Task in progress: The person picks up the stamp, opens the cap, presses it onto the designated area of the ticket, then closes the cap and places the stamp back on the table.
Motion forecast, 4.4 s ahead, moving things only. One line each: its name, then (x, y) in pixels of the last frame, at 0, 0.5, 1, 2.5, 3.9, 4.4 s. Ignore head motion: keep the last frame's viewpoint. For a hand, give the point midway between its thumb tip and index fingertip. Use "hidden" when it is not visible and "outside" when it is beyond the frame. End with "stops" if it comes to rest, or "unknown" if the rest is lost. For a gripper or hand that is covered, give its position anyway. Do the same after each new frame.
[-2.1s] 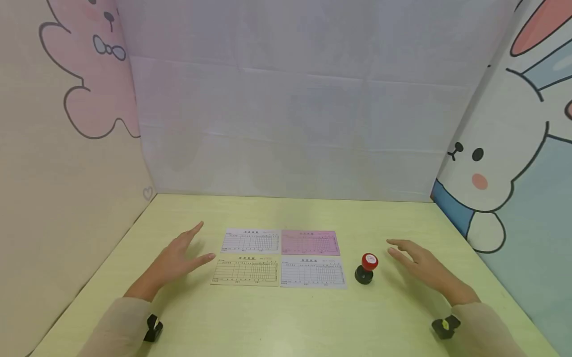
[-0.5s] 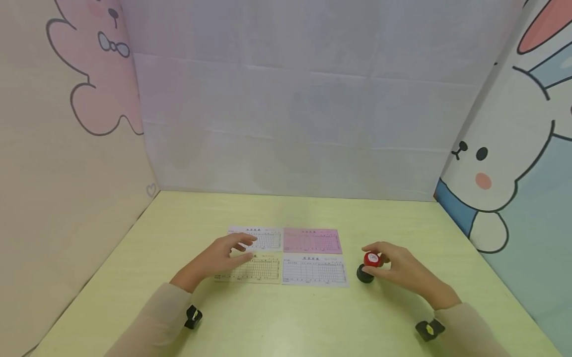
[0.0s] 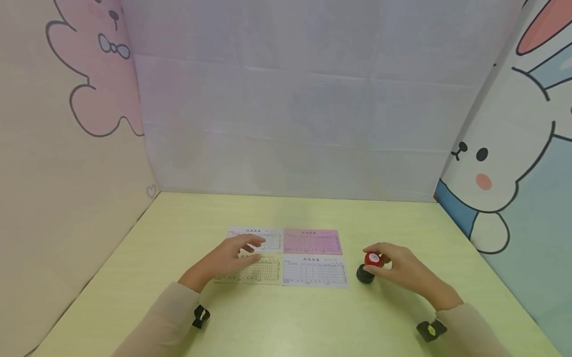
red-handled stamp: (369, 266) (369, 260) (356, 263) (329, 264) stops
round black stamp cap: (365, 278) (361, 271) (344, 270) (313, 264) stops
left hand: (262, 249) (270, 254) (283, 262) (312, 265) stops
right hand: (363, 262) (363, 257) (358, 261) (334, 266) (331, 262) (335, 262)

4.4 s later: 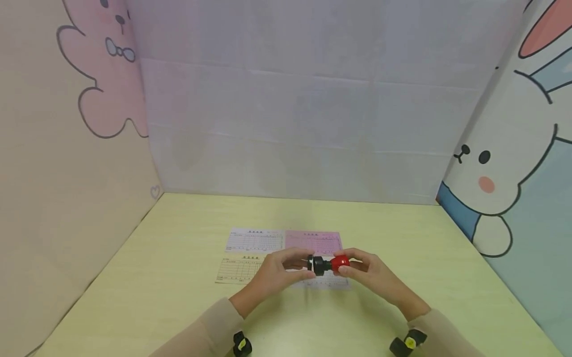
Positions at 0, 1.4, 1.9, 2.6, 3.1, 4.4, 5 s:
red-handled stamp: (332, 265) (337, 263) (342, 261) (366, 252) (377, 250) (388, 249) (386, 250)
round black stamp cap: (310, 264) (303, 257) (307, 257) (317, 264) (338, 275) (367, 290) (367, 289)
left hand: (313, 265) (304, 259) (306, 259) (316, 264) (337, 274) (366, 290) (366, 290)
right hand: (336, 263) (341, 260) (345, 258) (370, 248) (382, 245) (391, 244) (389, 244)

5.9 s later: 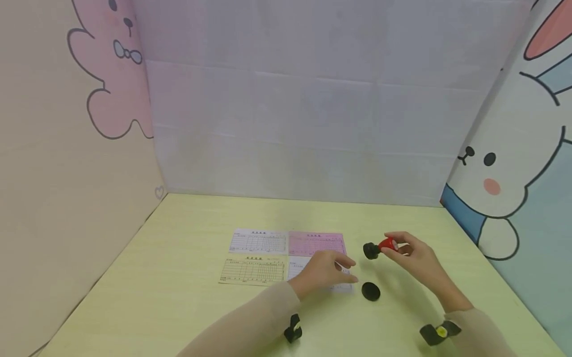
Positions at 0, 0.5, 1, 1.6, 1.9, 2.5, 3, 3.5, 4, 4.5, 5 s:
red-handled stamp: (379, 248) (364, 242) (344, 240) (334, 243) (332, 244) (324, 241) (311, 240) (295, 236) (282, 235) (278, 236) (275, 237)
left hand: (355, 274) (331, 257) (301, 244) (268, 238) (246, 232) (236, 237) stops
right hand: (382, 242) (365, 237) (343, 236) (333, 238) (331, 238) (323, 237) (308, 235) (291, 228) (277, 227) (272, 228) (268, 228)

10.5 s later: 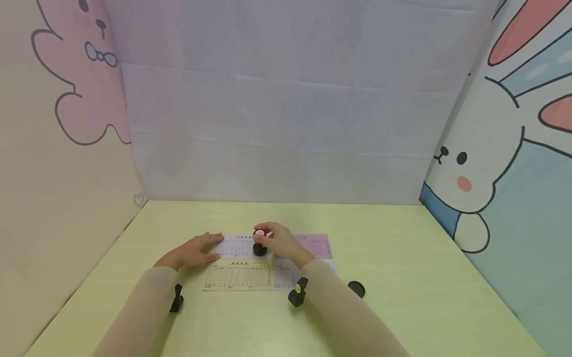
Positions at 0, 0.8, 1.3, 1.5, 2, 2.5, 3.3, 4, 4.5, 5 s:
red-handled stamp: (260, 242) (269, 235) (286, 235) (293, 234) (308, 230) (315, 233) (322, 237) (323, 240) stops
right hand: (252, 233) (263, 225) (280, 225) (287, 224) (303, 220) (311, 222) (319, 226) (319, 231) (318, 232) (315, 233)

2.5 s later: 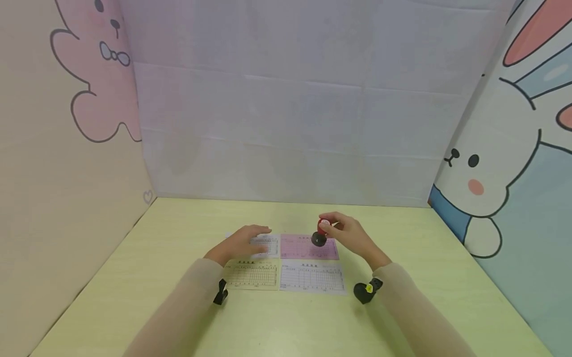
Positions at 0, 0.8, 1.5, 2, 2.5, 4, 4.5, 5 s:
left hand: (267, 239) (284, 245) stops
right hand: (318, 222) (326, 227) (326, 231) (324, 232) stops

